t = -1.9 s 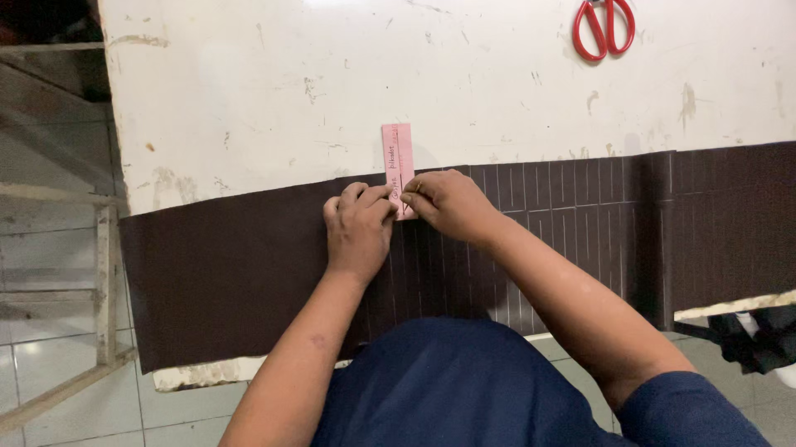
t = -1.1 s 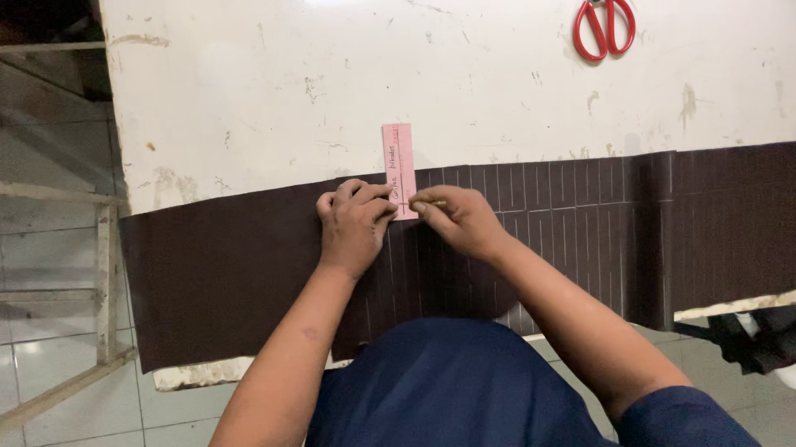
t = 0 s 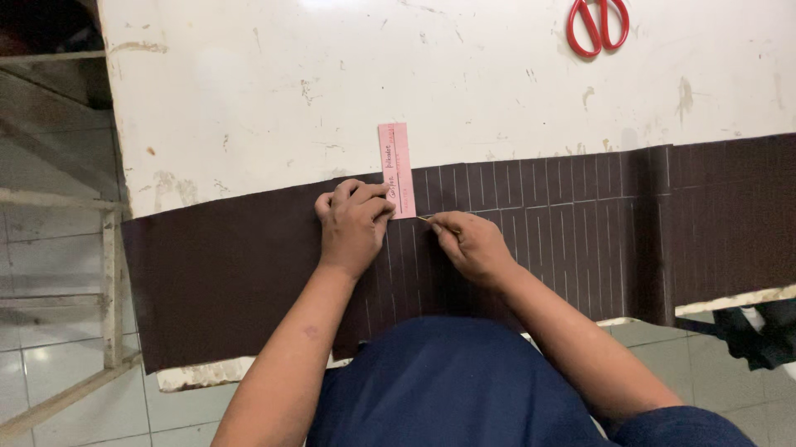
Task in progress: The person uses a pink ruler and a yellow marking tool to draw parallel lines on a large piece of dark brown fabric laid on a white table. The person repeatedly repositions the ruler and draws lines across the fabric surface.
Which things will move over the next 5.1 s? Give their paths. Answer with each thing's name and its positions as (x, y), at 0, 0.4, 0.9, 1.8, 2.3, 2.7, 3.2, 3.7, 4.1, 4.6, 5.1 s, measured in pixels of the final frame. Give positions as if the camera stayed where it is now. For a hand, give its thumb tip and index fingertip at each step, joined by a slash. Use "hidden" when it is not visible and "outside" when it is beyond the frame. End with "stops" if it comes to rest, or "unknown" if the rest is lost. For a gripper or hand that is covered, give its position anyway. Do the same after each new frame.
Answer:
short pink slotted ruler: (397, 170) (396, 169) (396, 166) (396, 166) (402, 168) (371, 183) (365, 177) stops
yellow marking tool: (425, 220) (450, 227) (478, 235) (496, 238) (435, 201) (420, 209) (403, 219) stops
left hand: (389, 214)/(389, 209) (418, 210)/(384, 179) (340, 240)/(322, 214) (307, 268)/(301, 255) (381, 206)/(378, 169) (371, 240)/(368, 211) (361, 225)/(356, 192) (364, 223)/(357, 191) (365, 221)/(358, 191) (366, 224)/(360, 191) (368, 224)/(361, 200)
right hand: (437, 229)/(431, 220) (472, 223)/(463, 231) (467, 254)/(478, 220) (478, 238)/(492, 218) (407, 197)/(411, 160) (396, 213)/(390, 189) (401, 230)/(387, 202) stops

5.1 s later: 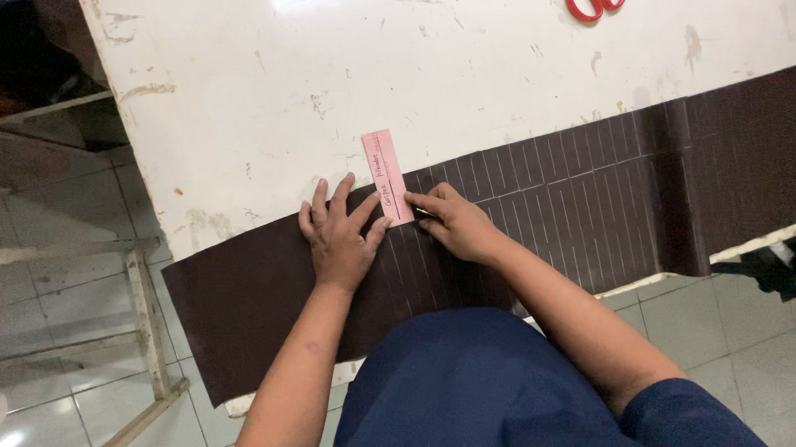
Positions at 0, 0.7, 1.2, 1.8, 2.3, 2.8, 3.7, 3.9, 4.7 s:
yellow marking tool: (425, 212) (429, 204) (414, 204) (412, 180) hidden hidden (423, 226) (422, 227) (427, 186)
left hand: (390, 223)/(379, 200) (391, 224)/(380, 199) (392, 220)/(390, 204) (396, 222)/(396, 205) (431, 248)/(426, 235) (429, 240)/(418, 224) (392, 219)/(398, 211) (392, 219)/(397, 212) (388, 218)/(389, 209)
right hand: (423, 225)/(406, 195) (421, 219)/(410, 199) (411, 207)/(411, 201) (396, 179)/(397, 175) (389, 210)/(396, 207) (387, 203)/(389, 198) (426, 236)/(418, 226) (421, 236)/(413, 226) (403, 187)/(402, 183)

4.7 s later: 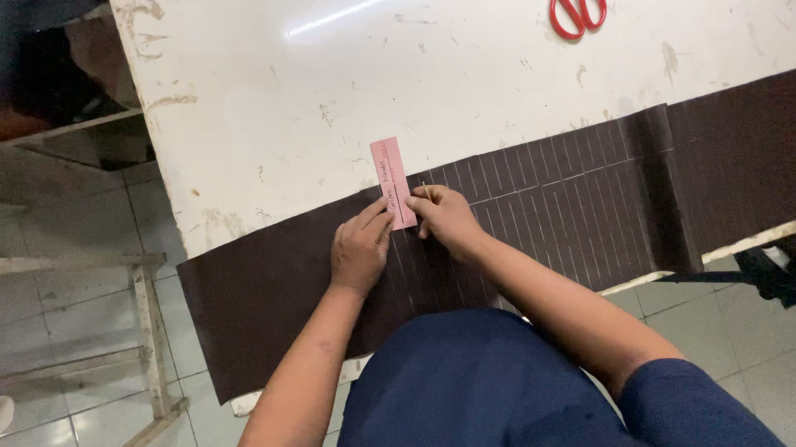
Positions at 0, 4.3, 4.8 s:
short pink slotted ruler: (393, 184) (731, 116) (708, 110)
yellow marking tool: (428, 194) (749, 144) (728, 138)
right hand: (405, 194)/(404, 191) (743, 133)/(750, 122) (720, 123)/(731, 114)

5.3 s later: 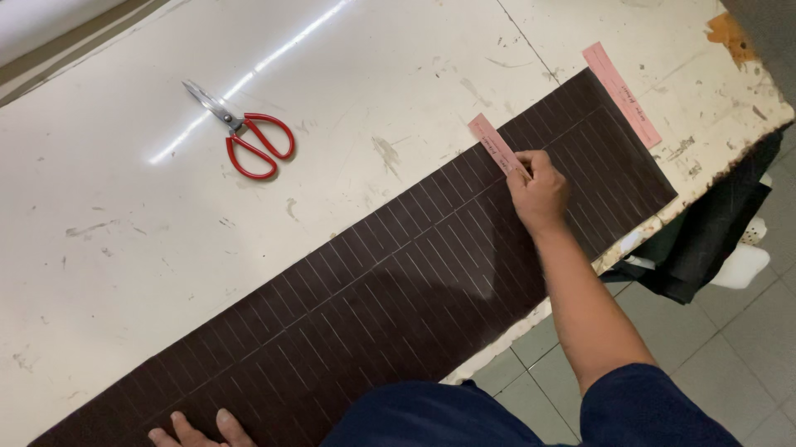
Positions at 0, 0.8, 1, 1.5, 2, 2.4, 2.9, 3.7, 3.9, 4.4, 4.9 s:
short pink slotted ruler: (499, 149) (459, 162) (459, 163) (441, 172) (434, 176) (424, 182) (401, 199) (379, 208) (379, 205) (375, 195) (375, 186)
left hand: (213, 399)/(165, 415) (222, 402)/(175, 414) (226, 405)/(175, 414) (231, 407)/(179, 412) (234, 405)/(186, 409) (237, 408)/(189, 411) (238, 405)/(191, 411) (240, 396)/(194, 400) (242, 395)/(195, 397) (244, 375)/(198, 376) (246, 395)/(206, 381)
right hand: (510, 161)/(518, 148) (470, 174)/(480, 162) (469, 177)/(479, 165) (451, 187)/(460, 177) (443, 191)/(454, 185) (435, 201)/(446, 191) (412, 215)/(423, 204) (390, 225)/(401, 213) (389, 220)/(402, 207) (376, 203)/(394, 185) (372, 192)/(391, 174)

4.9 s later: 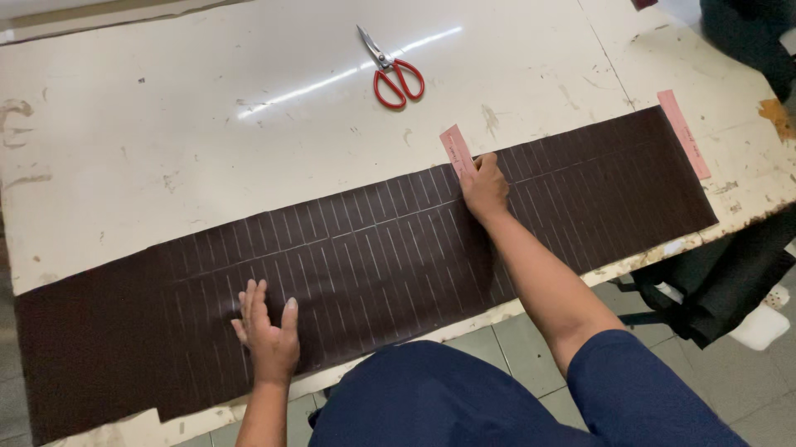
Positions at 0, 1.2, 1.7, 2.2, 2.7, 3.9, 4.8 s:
short pink slotted ruler: (460, 156) (441, 174) (421, 181) (424, 179) (408, 183) (410, 184) (389, 191)
yellow marking tool: hidden (458, 186) (441, 194) (442, 189) (428, 194) (429, 193) (411, 200)
left hand: (295, 300)/(262, 280) (199, 379)/(180, 363) (198, 384)/(179, 367) (176, 371)/(163, 355) (181, 364)/(169, 350) stops
right hand: (457, 160)/(477, 150) (438, 180)/(457, 171) (422, 190)/(438, 183) (425, 187)/(442, 175) (405, 189)/(426, 179) (406, 189)/(428, 178) (384, 193)/(406, 185)

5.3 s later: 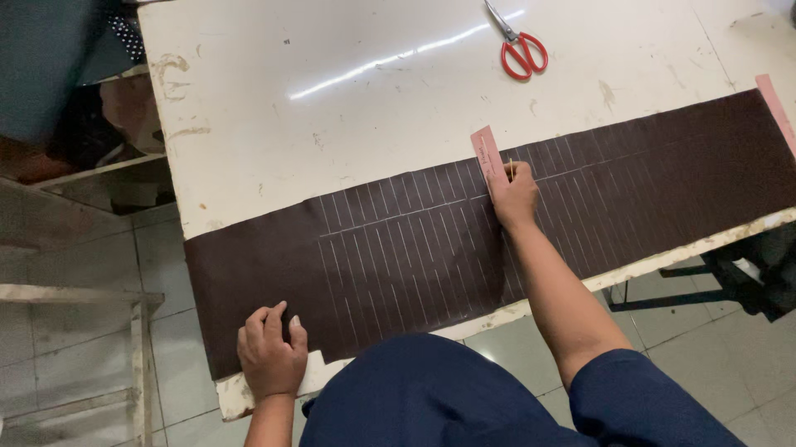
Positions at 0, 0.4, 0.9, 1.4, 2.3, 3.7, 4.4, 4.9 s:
short pink slotted ruler: (490, 163) (473, 168) (453, 172) (434, 178) (434, 175) (374, 196) (351, 198) (358, 265)
yellow marking tool: (511, 171) (493, 175) (473, 177) (455, 182) (452, 179) (392, 197) (371, 200) (389, 271)
left hand: (293, 321)/(281, 306) (295, 321)/(283, 306) (299, 321)/(286, 305) (300, 318)/(288, 303) (303, 316)/(291, 301) (312, 315)/(300, 299) (319, 315)/(301, 292) (318, 318)/(306, 287)
right hand: (487, 164)/(505, 159) (469, 169)/(490, 161) (448, 173)/(466, 168) (427, 177)/(445, 169) (425, 177)/(449, 167) (364, 197)/(387, 187) (342, 198)/(364, 185) (366, 280)/(376, 270)

